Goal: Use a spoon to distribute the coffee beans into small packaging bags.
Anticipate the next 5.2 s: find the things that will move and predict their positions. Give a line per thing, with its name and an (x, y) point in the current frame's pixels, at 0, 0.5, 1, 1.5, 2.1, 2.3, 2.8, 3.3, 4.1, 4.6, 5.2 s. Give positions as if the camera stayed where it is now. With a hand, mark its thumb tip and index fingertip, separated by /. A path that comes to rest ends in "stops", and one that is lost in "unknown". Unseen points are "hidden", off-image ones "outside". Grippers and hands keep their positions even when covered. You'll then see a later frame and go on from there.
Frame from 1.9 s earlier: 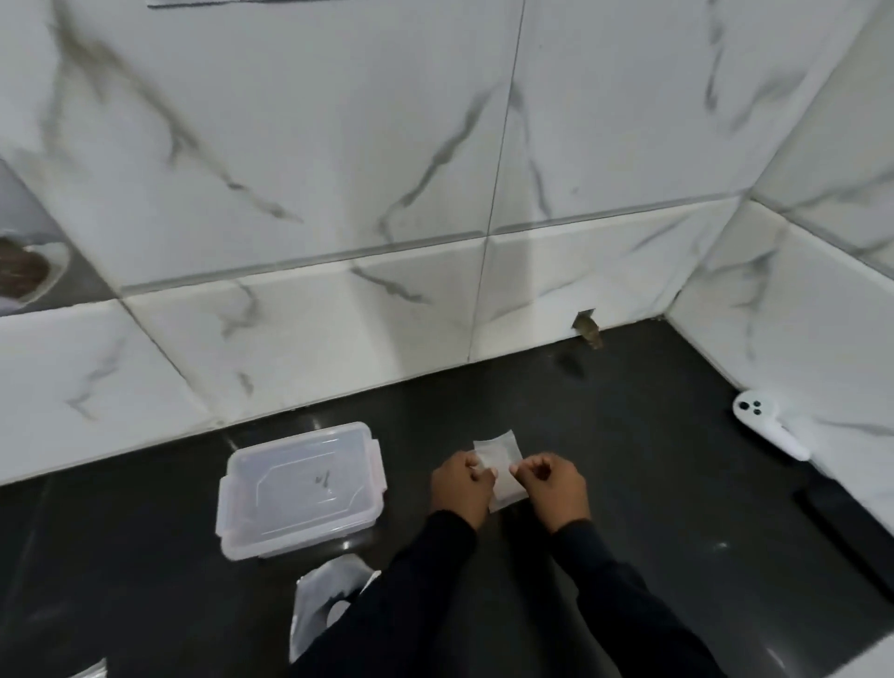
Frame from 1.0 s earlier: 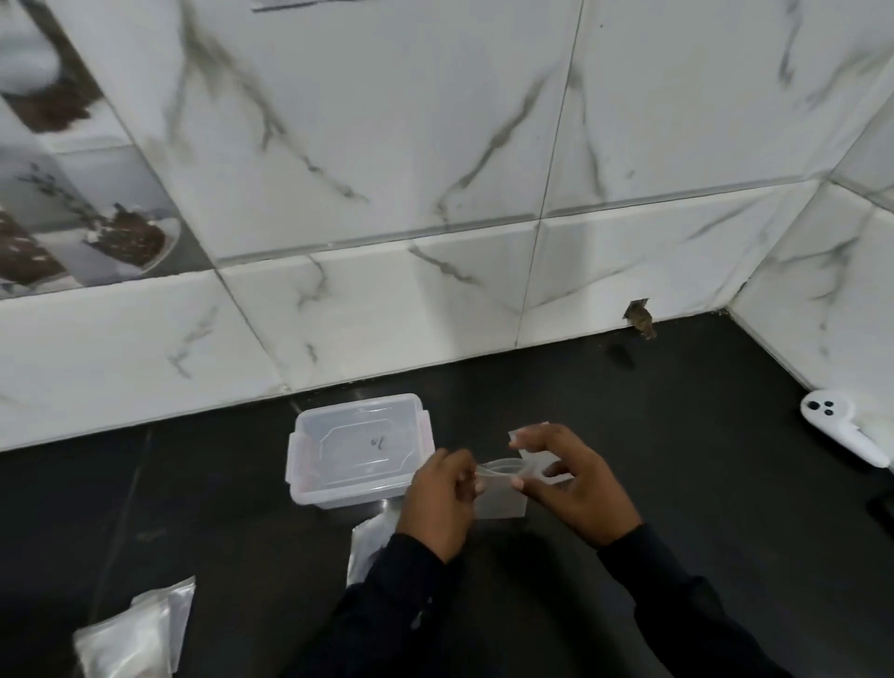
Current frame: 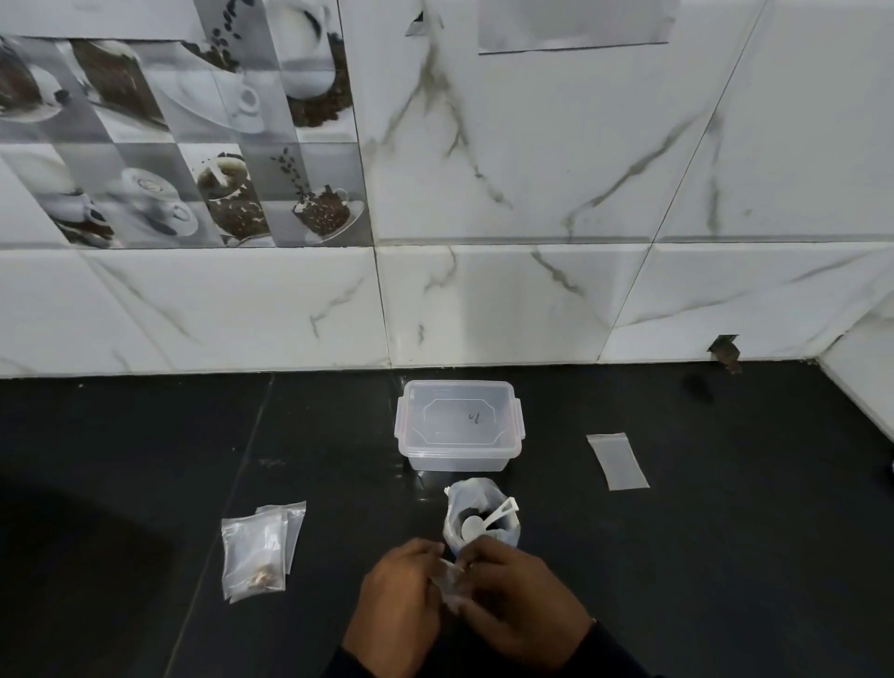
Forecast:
small clear zip bag: (450, 584) (473, 580) (475, 569) (466, 600) (454, 558) (460, 566) (468, 610) (480, 605) (445, 579) (458, 520) (458, 530)
white plastic measuring spoon: (485, 521) (483, 526) (502, 508) (492, 509) (499, 511) (509, 511) (494, 520) (493, 520) (491, 518) (488, 464) (465, 488)
blue-striped plastic bag of coffee beans: (481, 520) (481, 520) (495, 525) (481, 530) (486, 533) (490, 536) (480, 534) (480, 536) (476, 551) stops
left hand: (433, 585)/(452, 589) (470, 569)/(471, 554) (471, 519)/(489, 534) (461, 560)/(470, 575) (463, 495)/(478, 510) (461, 507)/(473, 523) (457, 575)/(469, 593) (464, 578)/(479, 586) (428, 544)/(449, 543) (444, 497)/(462, 494) (448, 499)/(456, 495)
right hand: (453, 596)/(454, 600) (499, 520)/(512, 514) (507, 511)/(505, 518) (518, 490)/(523, 506) (499, 516)/(499, 523) (516, 523)/(516, 529) (513, 510)/(521, 517) (511, 515)/(516, 518) (512, 512)/(517, 520) (521, 468)/(527, 479) (498, 514)/(495, 510)

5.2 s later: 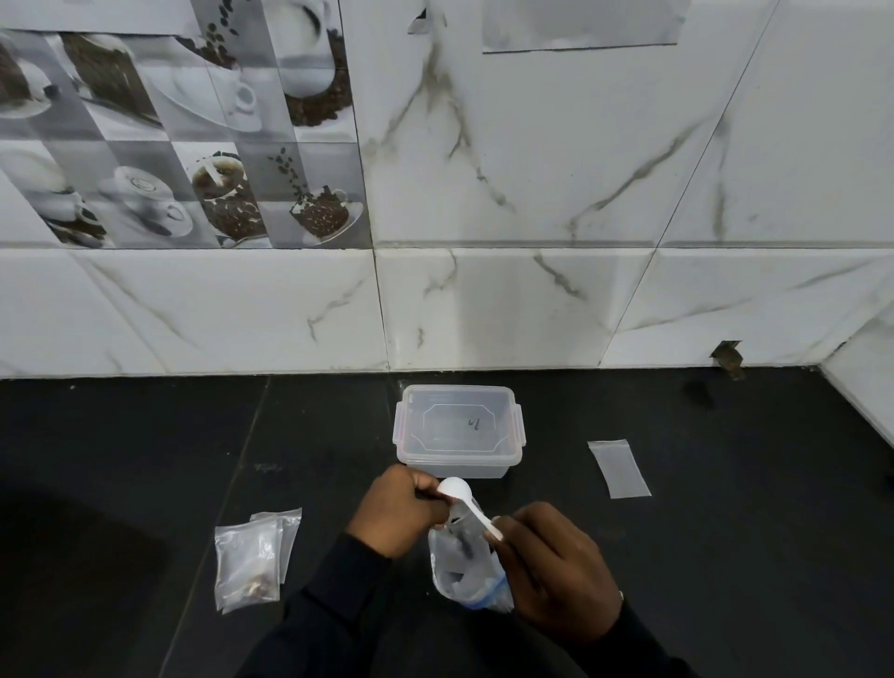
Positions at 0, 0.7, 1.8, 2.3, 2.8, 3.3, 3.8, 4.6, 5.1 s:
small clear zip bag: (458, 542) (439, 624) (455, 612) (457, 602) (463, 569) (465, 569) (453, 563) (457, 527) (363, 546)
white plastic measuring spoon: (465, 500) (478, 554) (502, 533) (494, 536) (485, 509) (468, 526) (484, 531) hidden hidden
blue-striped plastic bag of coffee beans: (472, 575) (465, 549) stops
left hand: (448, 510)/(456, 506) (439, 572)/(447, 581) (442, 579)/(458, 572) (438, 574)/(453, 572) (440, 545)/(451, 551) (438, 539)/(455, 536) (426, 538)/(446, 535) (437, 524)/(447, 507) (352, 550)/(342, 572)
right hand: (500, 529)/(497, 523) (475, 544)/(472, 544) (524, 524)/(527, 542) (518, 531)/(520, 548) (518, 521)/(518, 526) (499, 571)/(498, 555) (495, 530)/(507, 548) (450, 542)/(461, 483) (374, 526)/(379, 532)

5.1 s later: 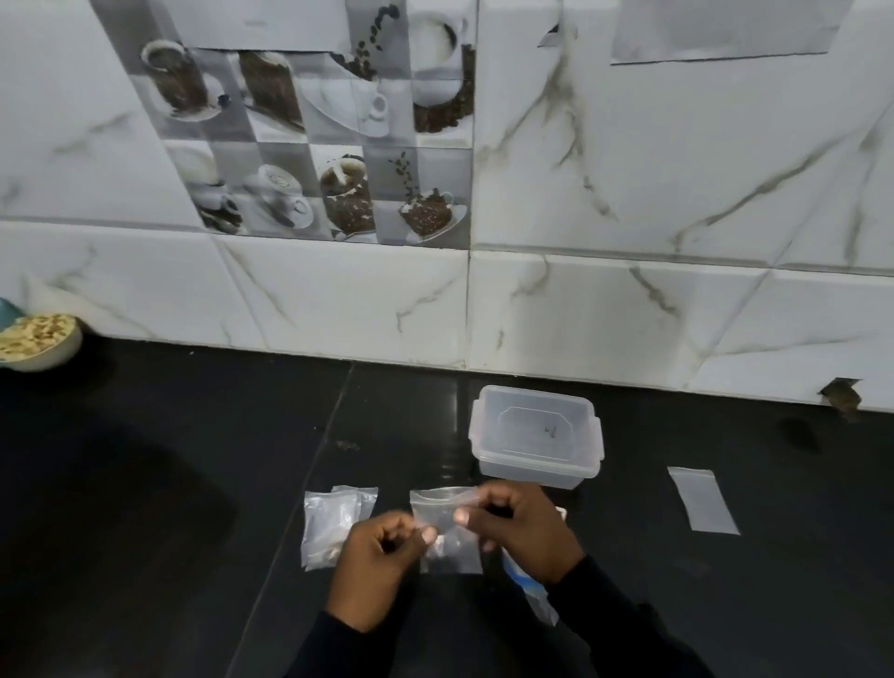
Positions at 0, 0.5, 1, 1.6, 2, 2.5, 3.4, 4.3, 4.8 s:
small clear zip bag: (447, 530) (327, 529) (333, 542) stops
small clear zip bag: (703, 500) (703, 500) (703, 500) (709, 487) (715, 501) (659, 520) (518, 532) (537, 599) (537, 580)
blue-striped plastic bag of coffee beans: (532, 583) (532, 583) (532, 583) (532, 583) (532, 583) (532, 583) (532, 583) (549, 542) (563, 545)
left hand: (437, 532)/(427, 550) (312, 529)/(304, 537) (447, 473)/(438, 471) (708, 483)/(675, 453) (697, 491)/(703, 495) (660, 495)/(632, 475) (486, 506)/(514, 510) (542, 552)/(543, 575) (540, 527)/(546, 546)
right hand: (460, 513)/(463, 519) (340, 525)/(354, 513) (522, 486)/(536, 494) (709, 508)/(723, 496) (722, 498)/(734, 485) (671, 523)/(677, 524) (554, 495)/(561, 506) (549, 528)/(559, 532) (566, 509)/(581, 533)

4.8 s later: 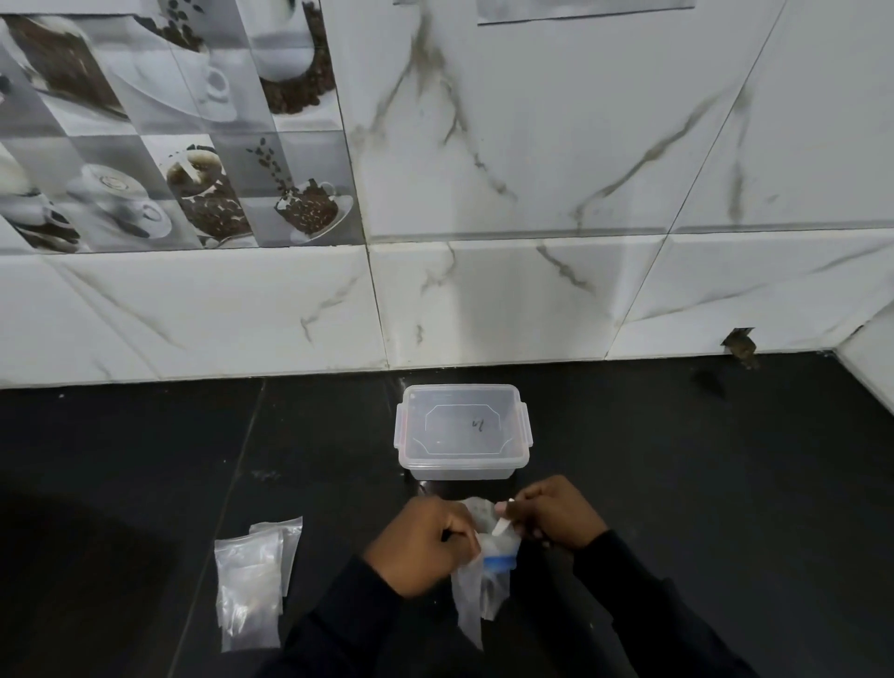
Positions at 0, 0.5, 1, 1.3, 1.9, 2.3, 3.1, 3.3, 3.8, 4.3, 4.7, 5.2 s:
small clear zip bag: (468, 598) (474, 626) (443, 601) (453, 612) (476, 626) (484, 630) (479, 584) (494, 591) stops
white plastic measuring spoon: (500, 526) (484, 547) (493, 537) (498, 531) (500, 517) (498, 521) (513, 512) (511, 532) (499, 550) stops
blue-striped plastic bag of coffee beans: (490, 556) (474, 560) (465, 571) (481, 569) (485, 561) (488, 563) (520, 587) stops
left hand: (467, 539)/(474, 559) (460, 592)/(467, 606) (461, 518)/(464, 524) (454, 557)/(472, 577) (474, 597)/(476, 595) (481, 609)/(485, 580) (457, 539)/(461, 553) (467, 534)/(469, 549) (467, 532)/(467, 540) (471, 533)/(472, 538) (470, 538)/(473, 542) (466, 533)/(471, 527)
right hand: (497, 509)/(514, 531) (492, 529)/(503, 537) (474, 550)/(480, 566) (503, 508)/(518, 530) (504, 511)/(514, 522) (508, 506)/(516, 520) (544, 495)/(557, 525) (537, 529)/(551, 552) (506, 579)/(525, 594) (503, 590)/(517, 588) stops

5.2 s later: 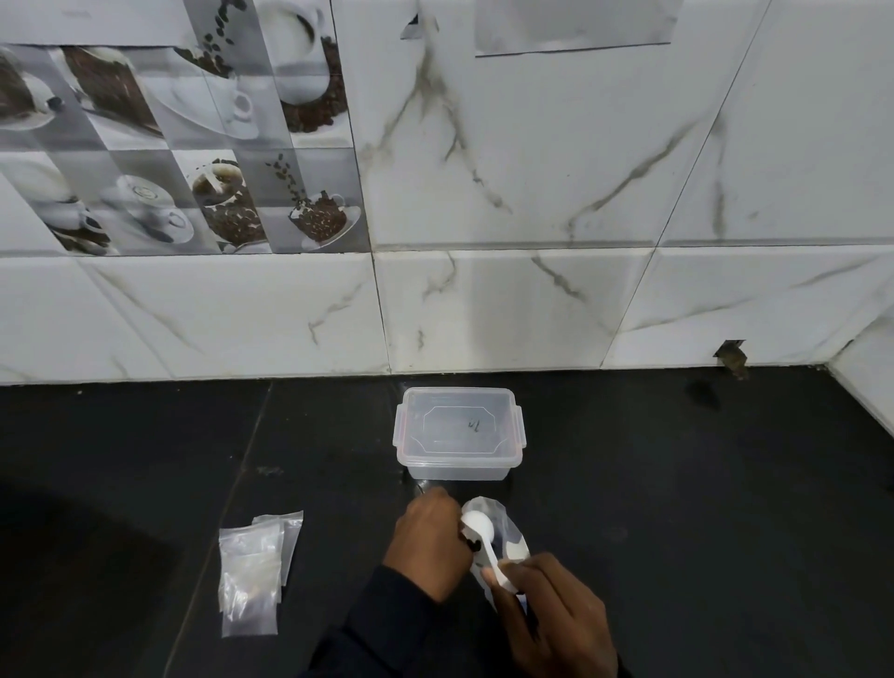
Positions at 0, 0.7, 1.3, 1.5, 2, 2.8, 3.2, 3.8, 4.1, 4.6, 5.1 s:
small clear zip bag: (479, 573) (481, 576) (517, 586) (493, 585) (462, 590) (489, 571) (488, 563) (490, 567) (489, 567) (479, 563) (461, 577)
white plastic measuring spoon: (483, 535) (502, 554) (534, 529) (512, 539) (497, 546) (518, 535) (534, 509) (502, 532) (499, 533) (522, 512) (489, 533)
blue-striped plastic bag of coffee beans: (500, 551) (491, 544) (522, 548) (507, 558) stops
left hand: (458, 522)/(462, 518) (457, 543)/(473, 550) (493, 546)/(497, 558) (465, 552)/(471, 567) (438, 560)/(441, 572) (460, 528)/(475, 535) (473, 527)/(484, 533) (483, 532)/(489, 521) (484, 531)/(491, 519) (462, 539)/(476, 531) (440, 551)/(453, 551)
right hand: (490, 573)/(500, 573) (490, 584)/(493, 566) (538, 524)/(545, 556) (528, 525)/(541, 555) (501, 538)/(520, 561) (526, 536)/(534, 552) (560, 502)/(569, 528) (514, 557)/(523, 564) (510, 561)/(518, 559) (536, 519)/(544, 530) (498, 528)/(512, 550)

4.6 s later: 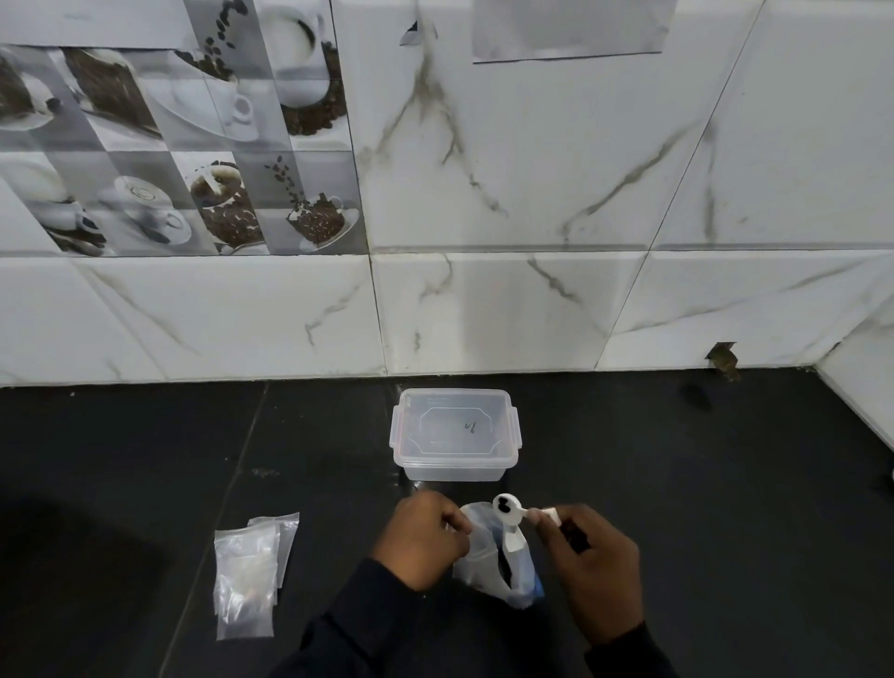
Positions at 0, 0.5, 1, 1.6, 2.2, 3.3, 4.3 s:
small clear zip bag: (476, 562) (459, 576) (460, 570) (430, 536) (284, 542) (244, 566) (249, 572)
white plastic measuring spoon: (518, 512) (486, 533) (505, 529) (489, 526) (470, 523) (470, 523) (494, 532)
left hand: (459, 539)/(473, 531) (437, 550)/(450, 551) (441, 551)/(453, 551) (408, 521)/(402, 478) (266, 534)/(262, 559) (220, 568)/(206, 592) (466, 528)/(471, 530)
right hand: (533, 518)/(541, 528) (494, 528)/(509, 549) (499, 520)/(514, 534) (438, 526)/(435, 528) (286, 497)/(290, 507) (267, 553)/(298, 552) (493, 510)/(497, 508)

